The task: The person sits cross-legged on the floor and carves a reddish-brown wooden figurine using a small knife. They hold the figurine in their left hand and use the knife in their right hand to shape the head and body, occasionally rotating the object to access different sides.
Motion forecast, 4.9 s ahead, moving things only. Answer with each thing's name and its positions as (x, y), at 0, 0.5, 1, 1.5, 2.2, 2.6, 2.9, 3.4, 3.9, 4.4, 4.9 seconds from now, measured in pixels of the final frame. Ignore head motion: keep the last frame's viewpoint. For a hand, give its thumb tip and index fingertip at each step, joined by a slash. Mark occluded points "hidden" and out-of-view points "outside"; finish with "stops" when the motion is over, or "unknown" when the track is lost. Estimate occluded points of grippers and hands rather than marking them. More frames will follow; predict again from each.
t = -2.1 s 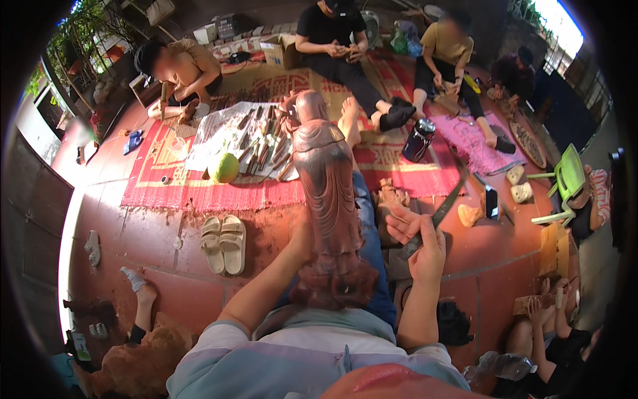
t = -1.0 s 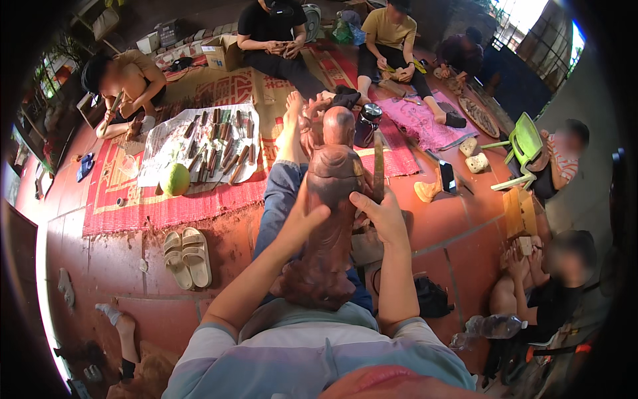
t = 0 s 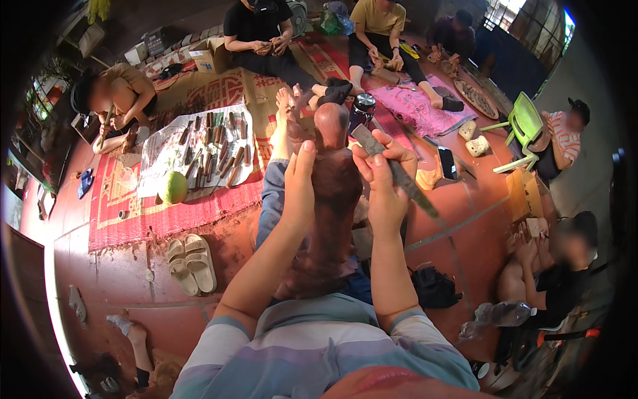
reddish-brown wooden figurine: (332, 201) (324, 204) (320, 202) (320, 208) (316, 210) (318, 208) stops
flat metal carving knife: (395, 171) (353, 196) (363, 197) (345, 208) (335, 207) (353, 199) (352, 198) (340, 196) (353, 191) (332, 211) (356, 203)
left hand: (304, 143)/(322, 140) (296, 146)/(314, 143) (289, 145)/(310, 144) (293, 146)/(307, 145) (290, 146)/(309, 149) (292, 144)/(304, 138) (291, 146)/(304, 141) (293, 147)/(310, 148) (293, 146)/(308, 146) (294, 148)/(308, 151) (295, 145)/(310, 150)
right hand: (381, 157)/(387, 149) (334, 167)/(344, 172) (333, 166)/(342, 171) (327, 168)/(335, 174) (318, 168)/(328, 170) (322, 164)/(332, 167) (319, 163)/(329, 166) (320, 158)/(329, 160) (326, 158)/(336, 163) (318, 172)/(326, 173) (326, 166)/(336, 169)

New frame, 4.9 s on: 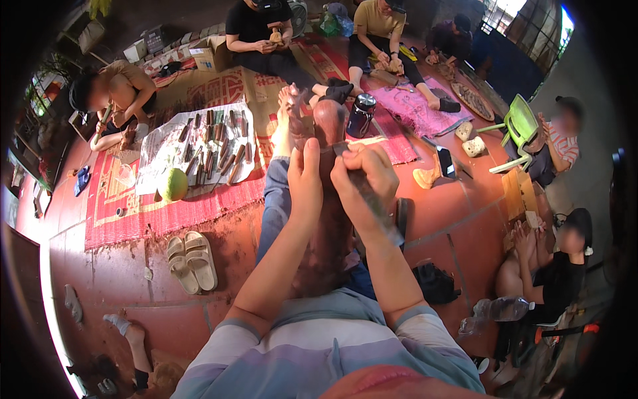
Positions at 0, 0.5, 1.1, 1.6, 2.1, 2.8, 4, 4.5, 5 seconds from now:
flat metal carving knife: (368, 195) (368, 193) (344, 196) (346, 178) (368, 189) (369, 194) (354, 200) (388, 174) (355, 206)
right hand: (338, 159)/(349, 162) (341, 152)/(350, 157) (328, 157)/(334, 159) (330, 152)/(339, 155) (341, 154)/(350, 158) (342, 157)/(351, 161) (335, 163)/(343, 165) (351, 148)/(359, 150) (337, 165)/(347, 169)

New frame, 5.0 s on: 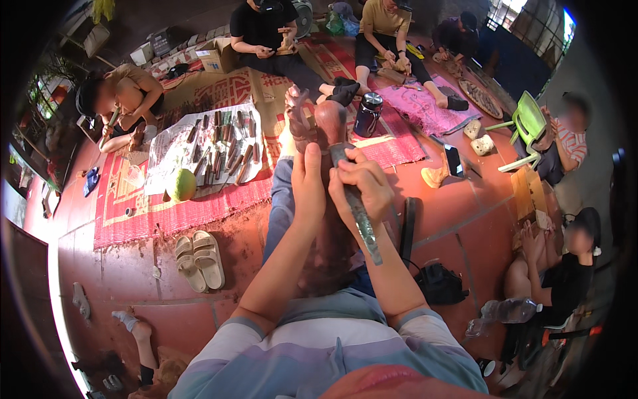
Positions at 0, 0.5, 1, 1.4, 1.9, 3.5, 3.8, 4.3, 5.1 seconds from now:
flat metal carving knife: (356, 203) (354, 176) (351, 194) (358, 196) (348, 201) (384, 194) (382, 192) (392, 176) (392, 176)
left hand: (310, 144)/(318, 139) (306, 143)/(322, 145) (303, 143)/(319, 147) (306, 141)/(321, 145) (308, 142)/(318, 143) (309, 138)/(334, 139) stops
right hand: (338, 163)/(348, 166) (332, 145)/(342, 148) (328, 157)/(334, 159) (331, 154)/(339, 155) (331, 159)/(339, 162) (357, 159)/(365, 161) (359, 153)/(366, 154) (357, 147)/(366, 150) (364, 149)/(369, 150)

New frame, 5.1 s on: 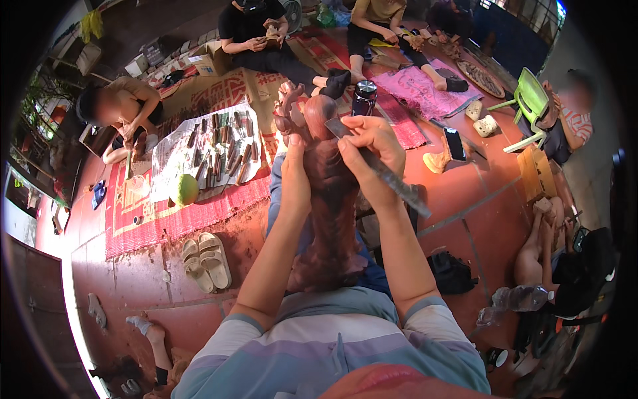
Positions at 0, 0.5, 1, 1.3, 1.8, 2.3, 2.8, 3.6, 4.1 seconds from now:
flat metal carving knife: (378, 168) (373, 184) (372, 167) (383, 174) (359, 194) (377, 189) (365, 179) (390, 195) (392, 172)
right hand: (346, 142)/(351, 143) (340, 154)/(344, 150) (342, 139)/(349, 139) (343, 141)/(352, 144) (335, 153)/(345, 156) (344, 163)/(345, 158) (339, 147)/(346, 146) (355, 156)/(353, 158) (363, 147)/(361, 135)

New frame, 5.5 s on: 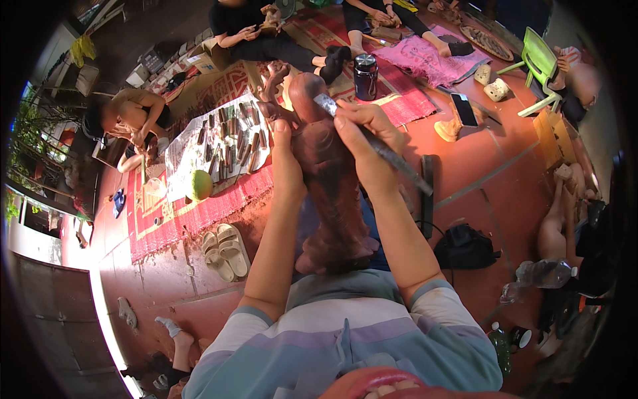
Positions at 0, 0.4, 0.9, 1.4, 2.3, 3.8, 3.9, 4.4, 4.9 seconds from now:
reddish-brown wooden figurine: (329, 174) (329, 173) (333, 174) (332, 176) (336, 174) (334, 173) (331, 174) (270, 191) (289, 185)
flat metal carving knife: (374, 144) (377, 152) (392, 136) (387, 148) (394, 150) (402, 138) (430, 135) (409, 180) (367, 164)
left hand: (275, 121)/(307, 115) (275, 119)/(303, 111) (280, 118)/(308, 110) (277, 118)/(306, 111) (284, 119)/(314, 113) (284, 117)/(313, 112) (278, 117)/(308, 112) (192, 162)/(224, 138) (218, 144)/(250, 126)
right hand: (337, 125)/(339, 120) (339, 131)/(341, 126) (352, 119)/(351, 113) (352, 129)/(350, 123) (360, 133)/(358, 124) (376, 129)/(369, 122) (411, 125)/(404, 117) (398, 168)/(393, 163) (339, 148)/(334, 143)

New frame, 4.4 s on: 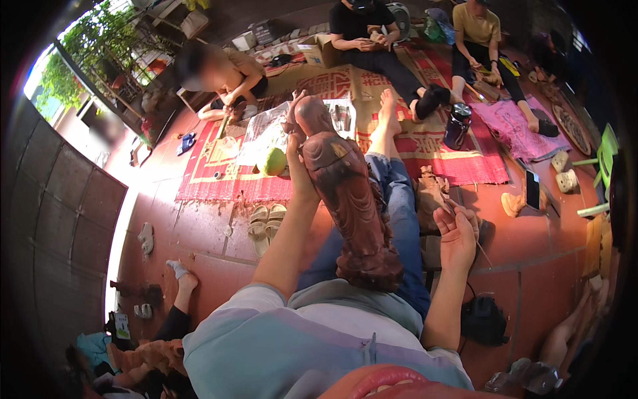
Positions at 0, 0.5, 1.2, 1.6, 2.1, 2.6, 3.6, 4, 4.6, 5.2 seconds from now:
reddish-brown wooden figurine: (346, 192) (367, 193) (402, 195) (406, 197) (407, 199) stops
flat metal carving knife: (467, 231) (440, 201) (463, 178) (460, 196) (471, 193) (466, 195) (470, 195) (479, 192) (475, 196) (464, 213)
left hand: (288, 136)/(323, 129) (319, 132)/(352, 128) (377, 132)/(405, 138) (384, 134)/(407, 136) (383, 132)/(408, 136) (387, 135)/(411, 138) (383, 133)/(410, 138) (390, 136)/(415, 141) stops
right hand: (462, 218)/(459, 211) (423, 179)/(420, 173) (435, 151)/(434, 146) (431, 167)/(433, 166) (442, 162)/(443, 157) (444, 164)/(443, 160) (446, 167)/(449, 162) (451, 163)/(454, 161) (450, 167)/(450, 162) (437, 168)/(440, 164)

